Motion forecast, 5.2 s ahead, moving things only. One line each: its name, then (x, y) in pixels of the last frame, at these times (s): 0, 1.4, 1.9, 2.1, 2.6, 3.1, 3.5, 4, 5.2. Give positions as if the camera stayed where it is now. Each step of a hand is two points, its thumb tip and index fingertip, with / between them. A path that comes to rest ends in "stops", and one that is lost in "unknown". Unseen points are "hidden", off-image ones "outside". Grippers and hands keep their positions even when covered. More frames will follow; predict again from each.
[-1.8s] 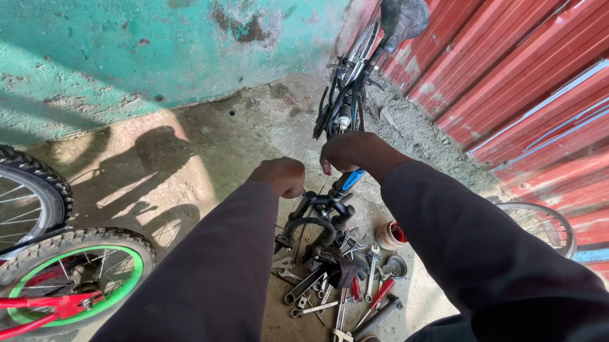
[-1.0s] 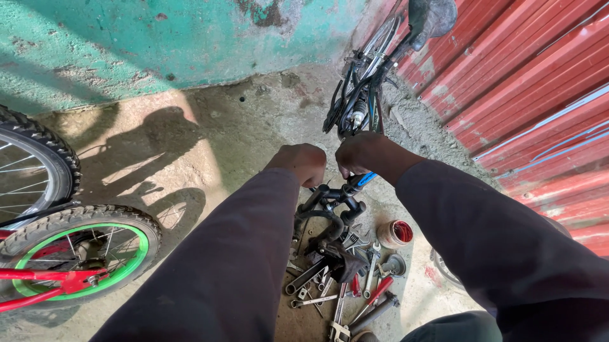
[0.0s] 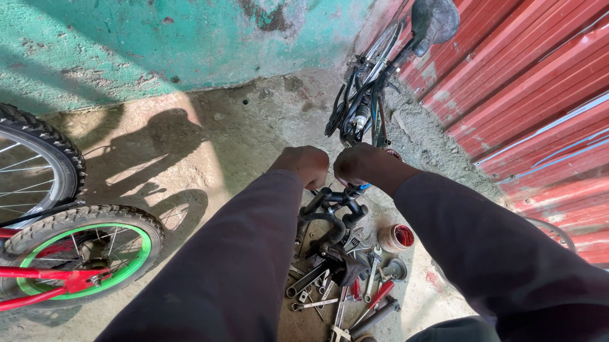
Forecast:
left hand: (302, 172)/(313, 179) (344, 163)/(337, 166) (343, 164)/(333, 165) (344, 168)/(335, 168) (343, 169)/(334, 171) stops
right hand: (358, 182)/(352, 188) (409, 188)/(405, 153) (422, 193)/(417, 168) (410, 186)/(407, 160) (399, 185)/(409, 152) (405, 182)/(415, 148) (410, 195)/(412, 163) (416, 177)/(411, 163) (411, 184)/(413, 168)

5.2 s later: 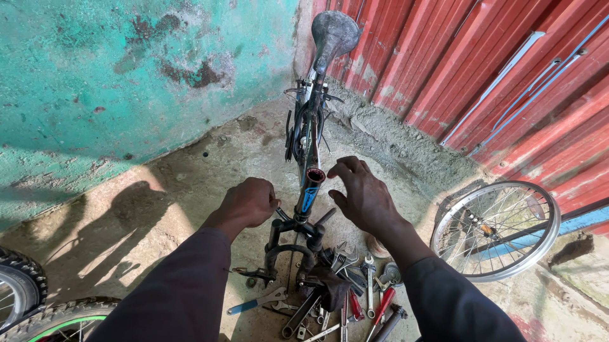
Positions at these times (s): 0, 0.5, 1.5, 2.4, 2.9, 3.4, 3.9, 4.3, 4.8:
black headset ring nut: hidden hidden hidden hidden hidden hidden hidden (288, 226) (301, 220)
left hand: (275, 200)/(271, 203) (276, 200)/(272, 202) (276, 201)/(271, 204) (276, 201)/(271, 206) (270, 216)/(261, 220) (285, 243)/(269, 248) (319, 252)/(315, 243) (293, 212)/(306, 224) (297, 204)/(312, 207)
right hand: (334, 195)/(332, 180) (338, 199)/(326, 177) (332, 215)/(323, 182) (333, 184)/(319, 186) (339, 221)/(342, 218) (319, 265)/(326, 262) (326, 251)/(332, 244) (322, 238)/(321, 227) (311, 227)/(313, 213)

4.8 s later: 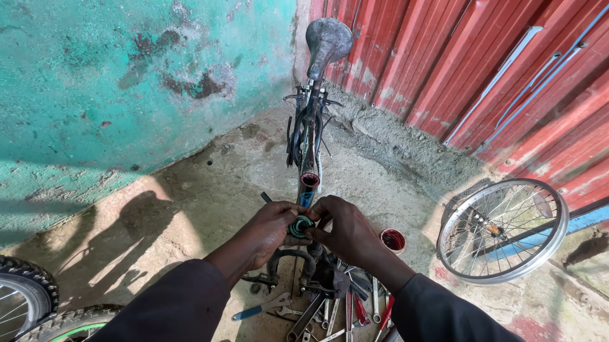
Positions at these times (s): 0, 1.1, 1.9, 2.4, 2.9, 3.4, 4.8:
black headset ring nut: (302, 226) (280, 203) hidden hidden hidden hidden hidden
left hand: (297, 210)/(313, 213) (290, 203)/(289, 200) (328, 208)/(310, 202) (321, 209)/(311, 210) (320, 215)/(310, 217) (319, 218)/(305, 214) (279, 241)/(271, 226)
right hand: (312, 233)/(313, 219) (334, 215)/(335, 206) (302, 250)/(314, 247) (305, 249)/(315, 248) (307, 248)/(319, 244) (306, 250)/(317, 243) (310, 252)/(325, 246)

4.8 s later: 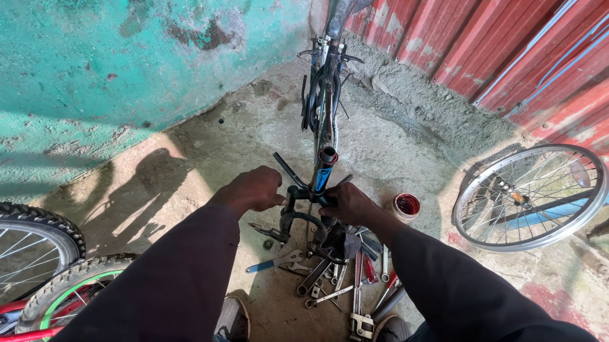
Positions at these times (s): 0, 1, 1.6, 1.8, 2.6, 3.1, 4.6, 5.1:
black suspension fork: (304, 213) (308, 208) (234, 275) stops
black headset ring nut: hidden hidden (282, 138) (296, 137) (317, 156) (314, 149) (267, 160) (281, 161)
left hand: (286, 201)/(278, 186) (281, 204)/(275, 193) (264, 98)/(294, 116) (281, 107)/(305, 111) (298, 147)/(300, 138) (305, 155)/(310, 144) (246, 146)/(269, 145) (278, 172)/(280, 170)
right hand: (318, 214)/(333, 208) (329, 219)/(333, 204) (326, 141)/(319, 131) (303, 145)/(302, 136) (317, 154)/(313, 150) (316, 163)/(313, 156) (297, 173)/(280, 152) (285, 159)/(306, 149)

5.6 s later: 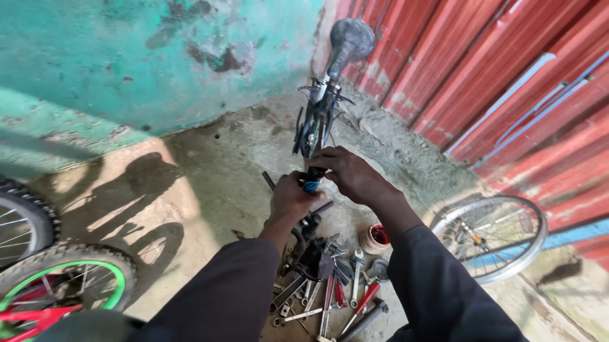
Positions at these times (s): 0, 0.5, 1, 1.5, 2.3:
black and blue bicycle frame with saddle: (319, 123) (330, 129) (331, 129) stops
black headset ring nut: (315, 172) (330, 183) (331, 183) (333, 174) (329, 177)
left hand: (324, 199)/(307, 181) (346, 193)/(334, 171) (339, 195)/(332, 180) (339, 192)/(327, 177) (338, 194)/(325, 172)
right hand: (327, 177)/(307, 162) (326, 171)/(350, 180) (327, 174)/(354, 184) (396, 170)/(396, 167) (335, 179)/(325, 169)

